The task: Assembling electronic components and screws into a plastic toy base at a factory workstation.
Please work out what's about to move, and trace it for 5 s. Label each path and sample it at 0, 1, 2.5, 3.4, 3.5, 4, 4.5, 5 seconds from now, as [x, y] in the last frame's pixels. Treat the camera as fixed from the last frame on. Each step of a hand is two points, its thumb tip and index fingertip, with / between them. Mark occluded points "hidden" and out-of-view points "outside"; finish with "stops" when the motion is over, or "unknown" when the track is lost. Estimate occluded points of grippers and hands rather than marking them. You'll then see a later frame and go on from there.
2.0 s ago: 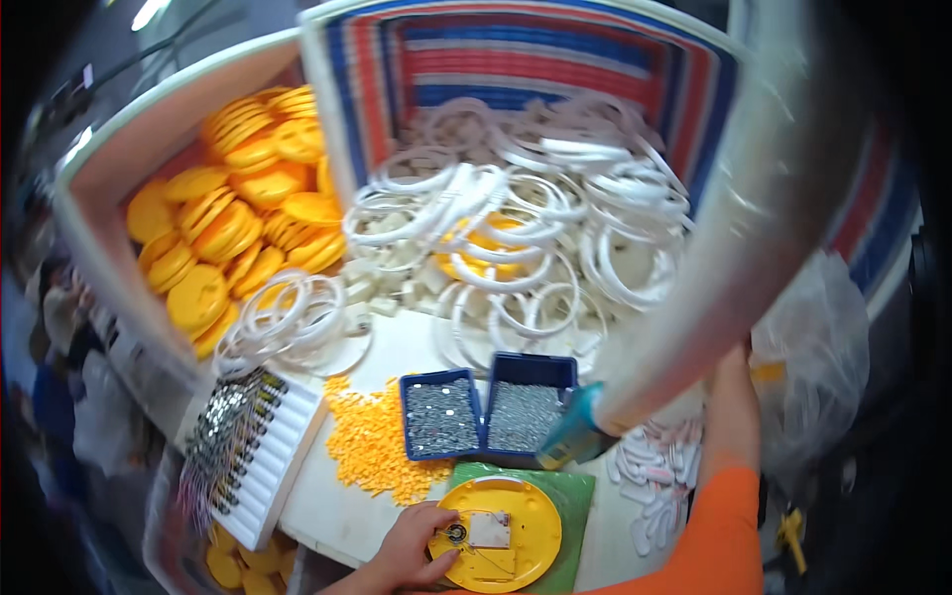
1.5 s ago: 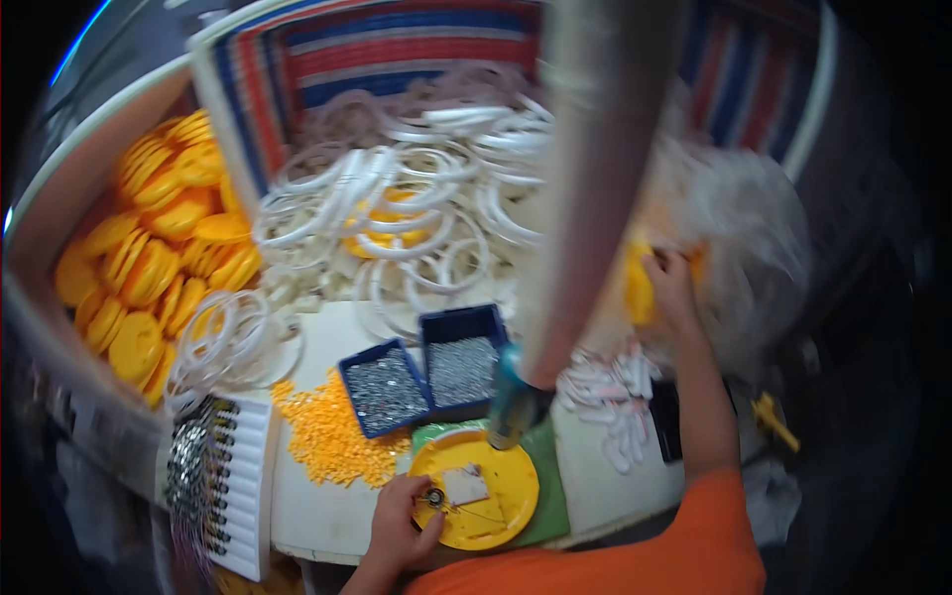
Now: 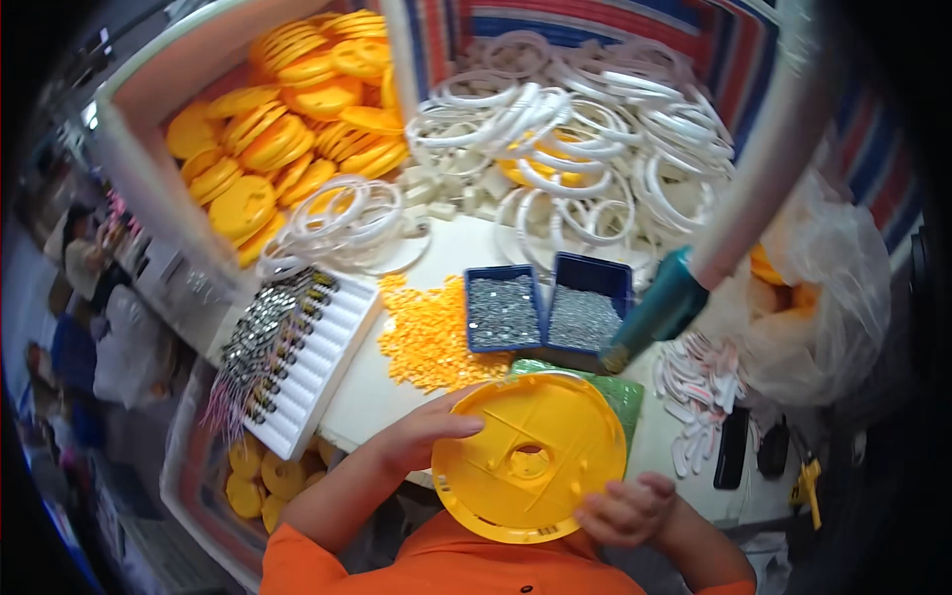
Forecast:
yellow round toy base with battery compartment: hidden hidden [556, 375] [556, 375] [556, 375] [556, 375] [556, 375] [530, 411]
yellow round cover with center hole: [528, 458] [536, 451] [503, 454] [509, 462] [509, 462] [513, 448] [513, 389] [567, 424]
white plastic ring: hidden [338, 205] [514, 433] [516, 468] [514, 468] [514, 451] [514, 389] [569, 424]
left hand: [473, 417]/[518, 392] [324, 189]/[322, 191] [397, 421]/[454, 413] [440, 400]/[488, 409] [442, 401]/[491, 410] [457, 423]/[472, 398] [426, 357]/[454, 358] [483, 390]/[506, 386]
right hand: [588, 523]/[580, 526] [599, 442]/[588, 421] [571, 435]/[569, 403] [584, 423]/[579, 402] [585, 424]/[581, 405] [590, 425]/[582, 423] [568, 450]/[557, 425] [617, 429]/[593, 401]

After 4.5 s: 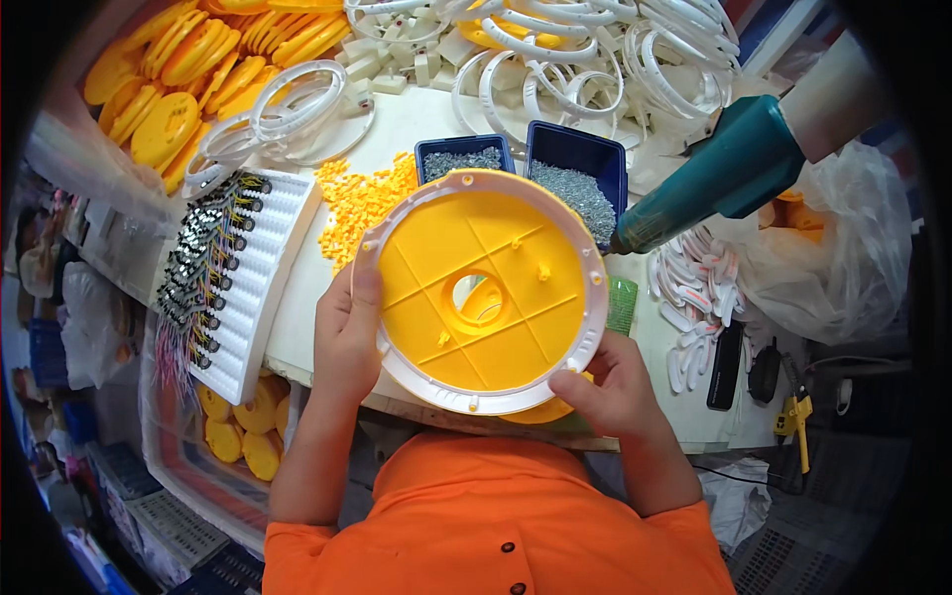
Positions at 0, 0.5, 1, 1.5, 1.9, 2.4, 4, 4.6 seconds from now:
yellow round toy base with battery compartment: [538, 412] [511, 381] [488, 357] [502, 352] [513, 348] [527, 343] [550, 338] [552, 340]
yellow round cover with center hole: [479, 295] [550, 337] [566, 348] [537, 346] [532, 345] [551, 350] hidden hidden
white plastic ring: [480, 295] [553, 337] [516, 361] [490, 369] [488, 368] [509, 346] hidden hidden
left hand: [362, 261]/[402, 257] [440, 299]/[470, 290] [458, 332]/[457, 307] [460, 335]/[471, 306] [459, 335]/[473, 308] [527, 347]/[502, 303] [486, 393]/[516, 378] [556, 231]/[564, 205]
right hand: [554, 373]/[538, 339] [611, 343]/[579, 306] [579, 370]/[589, 334] [549, 369]/[553, 329] [551, 371]/[550, 335] [564, 388]/[580, 345] [594, 376]/[602, 350] [591, 209]/[596, 207]

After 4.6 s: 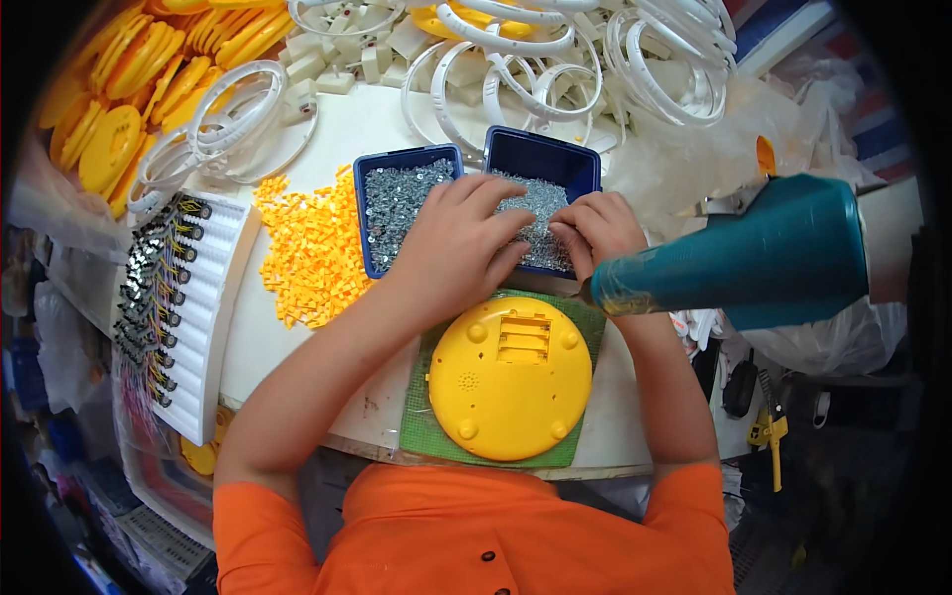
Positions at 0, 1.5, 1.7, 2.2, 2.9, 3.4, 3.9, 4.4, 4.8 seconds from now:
left hand: [520, 255]/[531, 227] [459, 402]/[457, 393] [469, 410]/[471, 401] [498, 308]/[503, 293] [523, 226]/[517, 218] [482, 300]/[477, 295] [455, 325]/[487, 298] [516, 229]/[512, 219] [527, 228]/[525, 221]
right hand: [562, 229]/[567, 226] [568, 234]/[573, 230] [564, 231]/[570, 228] [605, 289]/[610, 287] [569, 310]/[566, 304] [581, 328]/[566, 312] [550, 240]/[553, 228] [582, 244]/[577, 231] [600, 364]/[599, 355]

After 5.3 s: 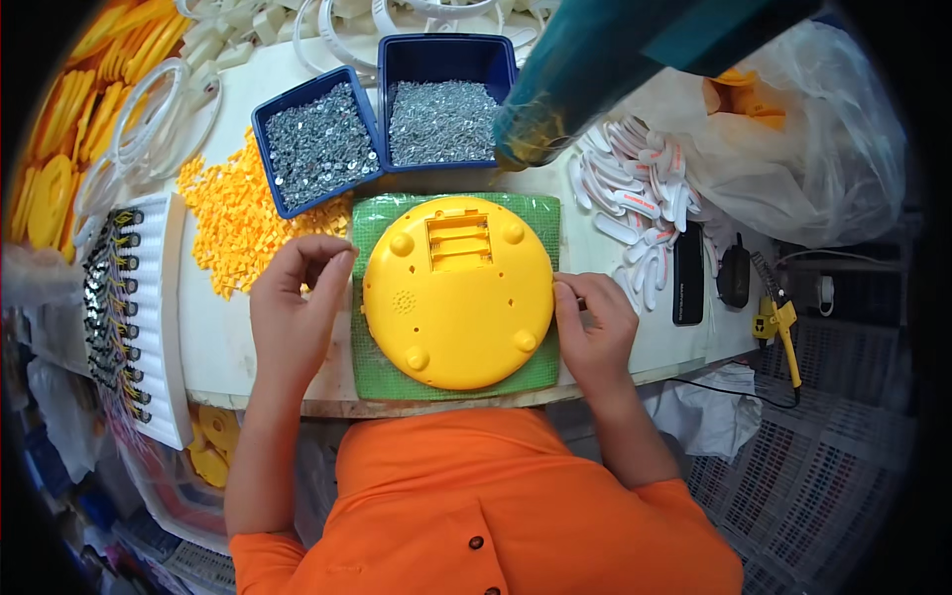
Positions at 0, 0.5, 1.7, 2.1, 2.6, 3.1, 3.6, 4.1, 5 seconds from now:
yellow round toy base with battery compartment: [458, 293] [458, 293] [458, 293] [458, 293] [458, 293] [455, 293] [447, 291] [470, 315] [473, 313]
teal electric screwdriver: [617, 52] [617, 52] [617, 52] [617, 52] [617, 52] [617, 52] [728, 204] [725, 294] [747, 329]
left hand: [348, 260]/[347, 252] [366, 296]/[366, 282] [431, 118]/[426, 109] [425, 125]/[416, 117] [428, 384]/[423, 376] [419, 386]/[427, 371] [351, 280]/[344, 250] [527, 251]/[500, 225] [532, 247]/[504, 223]
right hand: [561, 285]/[560, 281] [529, 159]/[529, 143] [542, 357]/[546, 348] [523, 374]/[530, 363] [569, 232]/[574, 215] [817, 94]/outside [834, 218]/[610, 105] [713, 287]/[573, 204] [711, 368]/[534, 226]

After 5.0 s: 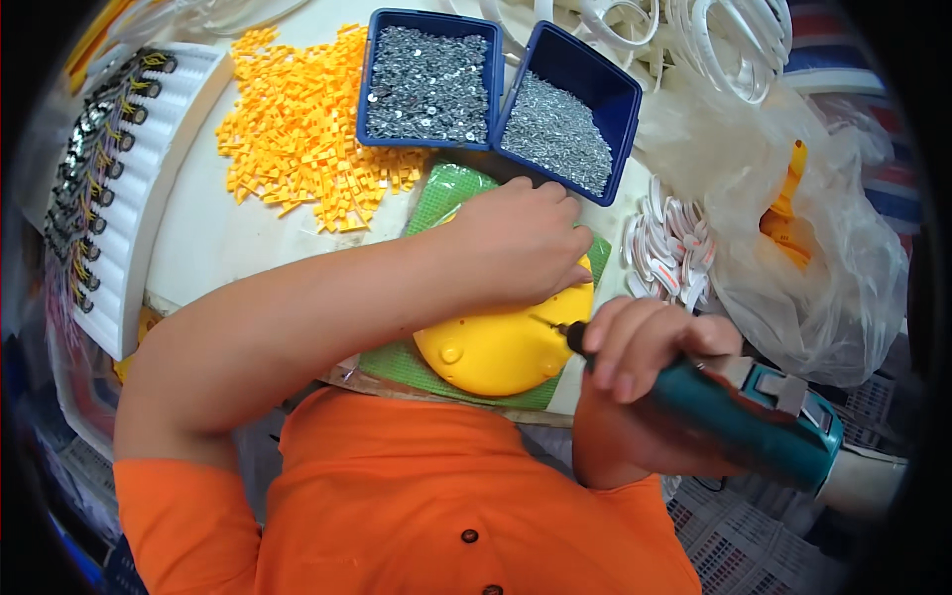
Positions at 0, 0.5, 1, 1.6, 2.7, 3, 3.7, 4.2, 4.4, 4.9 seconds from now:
yellow round toy base with battery compartment: [501, 320] [477, 330] [482, 330] [498, 306] [498, 306] [498, 306] [498, 306] [498, 306] [498, 306] [494, 299]
teal electric screwdriver: [736, 416] [614, 450] [626, 407] [660, 404] [753, 326] [744, 331] [752, 371] [753, 356] [751, 357] [689, 412]
left hand: [576, 280]/[556, 247] [581, 280]/[561, 249] [577, 275]/[561, 248] [568, 259]/[575, 238] [262, 375]/[257, 370] [269, 374]/[258, 375] [560, 143]/[563, 133] [514, 301]/[517, 290] [491, 303]/[499, 290] [472, 277]/[465, 200]
right hand: [744, 440]/[691, 303] [513, 377]/[490, 366] [564, 380]/[508, 293] [703, 456]/[582, 299] [780, 393]/[732, 214] [782, 379]/[713, 233] [779, 405]/[719, 293] [792, 403]/[704, 252] [798, 404]/[695, 245] [678, 386]/[592, 331]

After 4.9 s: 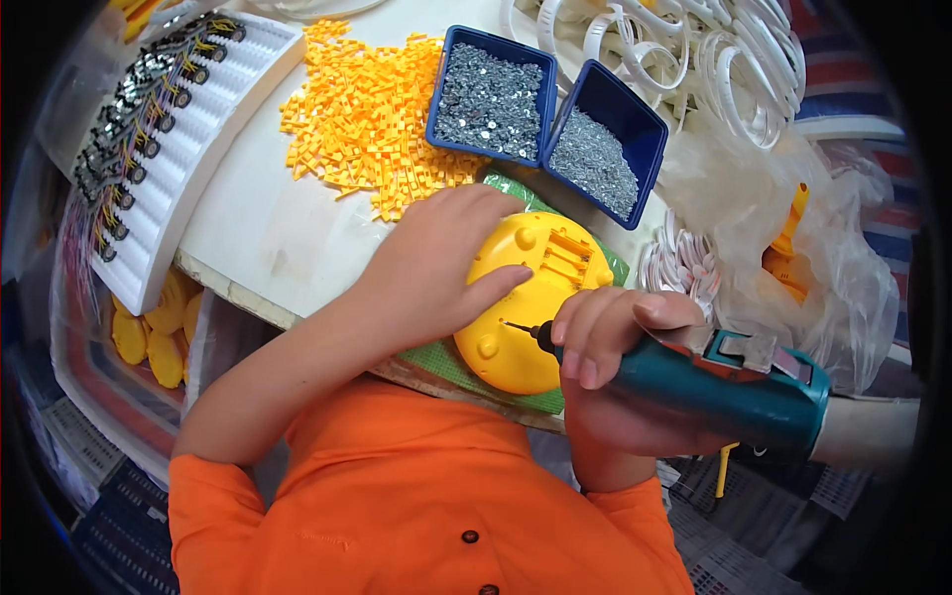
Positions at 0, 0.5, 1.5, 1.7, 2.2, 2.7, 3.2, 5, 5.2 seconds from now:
yellow round toy base with battery compartment: [531, 302] [538, 290] [518, 313] [519, 311] [528, 315] [534, 308] [525, 321] [525, 290] [527, 289]
teal electric screwdriver: [714, 387] [655, 405] [648, 275] [658, 261] [704, 217] [761, 261] [729, 279] [683, 471] [665, 471]
left hand: [515, 278]/[518, 207] [536, 286]/[538, 212] [503, 294]/[490, 211] [505, 295]/[493, 212] [554, 249]/[554, 193] [546, 246]/[544, 199] [592, 296]/[582, 251] [528, 378]/[557, 340] [531, 375]/[555, 341]
right hand: [706, 364]/[647, 307] [579, 355]/[546, 336] [653, 300]/[518, 233] [669, 277]/[548, 209] [762, 255]/[641, 142] [795, 304]/[705, 154] [761, 328]/[708, 218] [698, 492]/[642, 413] [658, 482]/[591, 404]

